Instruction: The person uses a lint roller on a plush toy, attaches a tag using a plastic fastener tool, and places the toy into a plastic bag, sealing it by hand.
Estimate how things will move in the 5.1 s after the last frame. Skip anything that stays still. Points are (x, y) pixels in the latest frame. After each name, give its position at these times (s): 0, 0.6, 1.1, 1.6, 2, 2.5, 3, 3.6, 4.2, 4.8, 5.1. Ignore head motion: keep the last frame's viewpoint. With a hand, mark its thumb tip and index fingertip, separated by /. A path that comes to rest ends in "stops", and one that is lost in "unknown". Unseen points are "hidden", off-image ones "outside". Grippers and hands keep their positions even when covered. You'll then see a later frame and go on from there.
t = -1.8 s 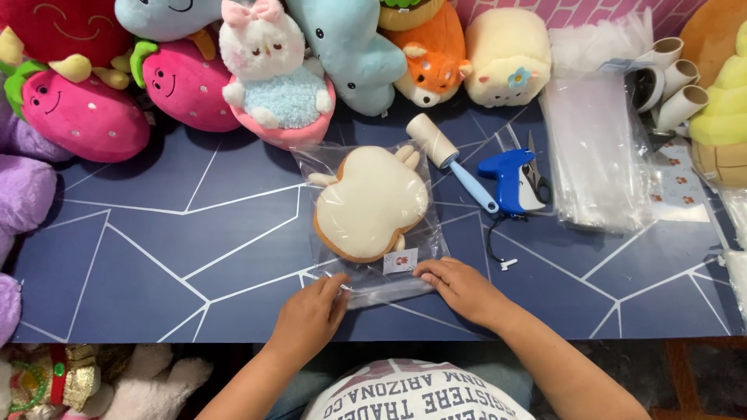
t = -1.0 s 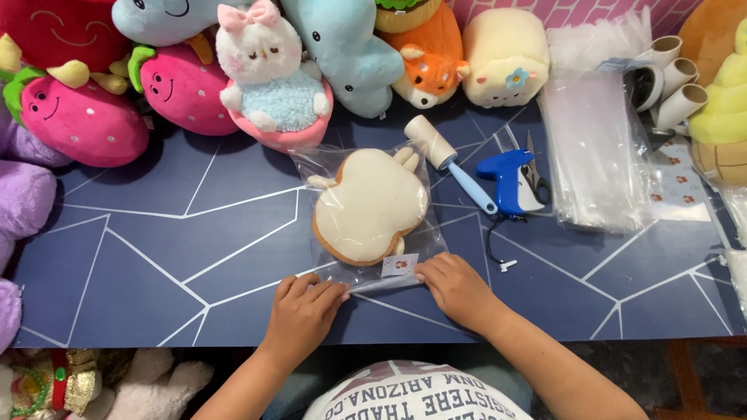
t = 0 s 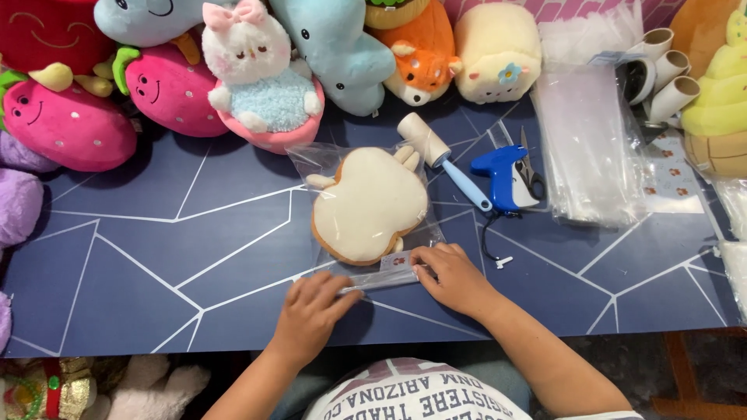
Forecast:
bread plush toy in a clear plastic bag: (369, 210) (369, 207) (367, 211) (387, 221) (402, 253) (404, 255) (404, 259) (405, 258) (407, 258) (387, 179) (370, 228)
left hand: (338, 294)/(356, 293) (366, 284)/(370, 270) (365, 275)/(368, 268) (372, 189)/(362, 181) (387, 195)/(379, 186) (375, 196)/(369, 191) (369, 211)/(360, 210) (368, 207)/(360, 207) (372, 208)/(365, 204) (371, 206)/(378, 215) (349, 293)/(360, 298)
right hand: (417, 268)/(412, 269) (422, 268)/(408, 262) (400, 277)/(401, 259) (404, 191)/(408, 167) (414, 188)/(411, 173) (638, 99)/(620, 98) (666, 106)/(647, 128) (668, 131)/(661, 141) (657, 141)/(655, 167) (654, 159)/(662, 182) (666, 131)/(672, 158)

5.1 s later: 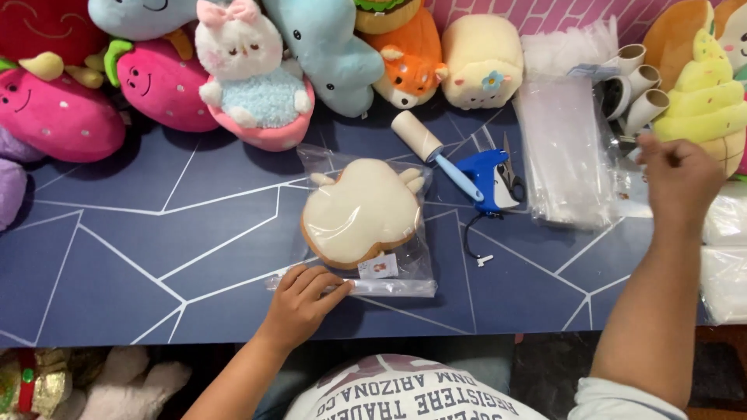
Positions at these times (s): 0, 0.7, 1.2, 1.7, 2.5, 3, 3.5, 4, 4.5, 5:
bread plush toy in a clear plastic bag: (360, 217) (369, 214) (368, 215) (367, 214) (362, 215) (359, 215) (323, 218) (107, 223) (11, 215) outside
left hand: (338, 280)/(349, 285) (342, 302)/(349, 291) (341, 307)/(346, 287) (341, 306)/(346, 291) (343, 304)/(351, 286) (346, 295)/(356, 285) (264, 239)/(271, 226) (31, 174)/(17, 181) outside outside
right hand: (640, 134)/(646, 159) (353, 293)/(378, 284) (376, 286)/(373, 293) (383, 287)/(373, 299) (377, 276)/(406, 277) (424, 304)/(428, 268) (439, 289)/(449, 263) (440, 284)/(445, 265) (447, 280)/(449, 265) (442, 274)/(444, 260)

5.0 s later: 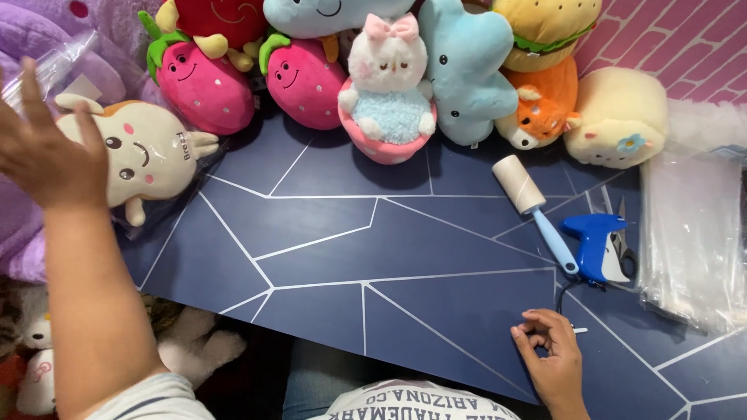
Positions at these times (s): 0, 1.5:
left hand: (79, 106)/(24, 61) (409, 222)/(381, 193)
right hand: (517, 331)/(523, 316) (439, 277)/(432, 252)

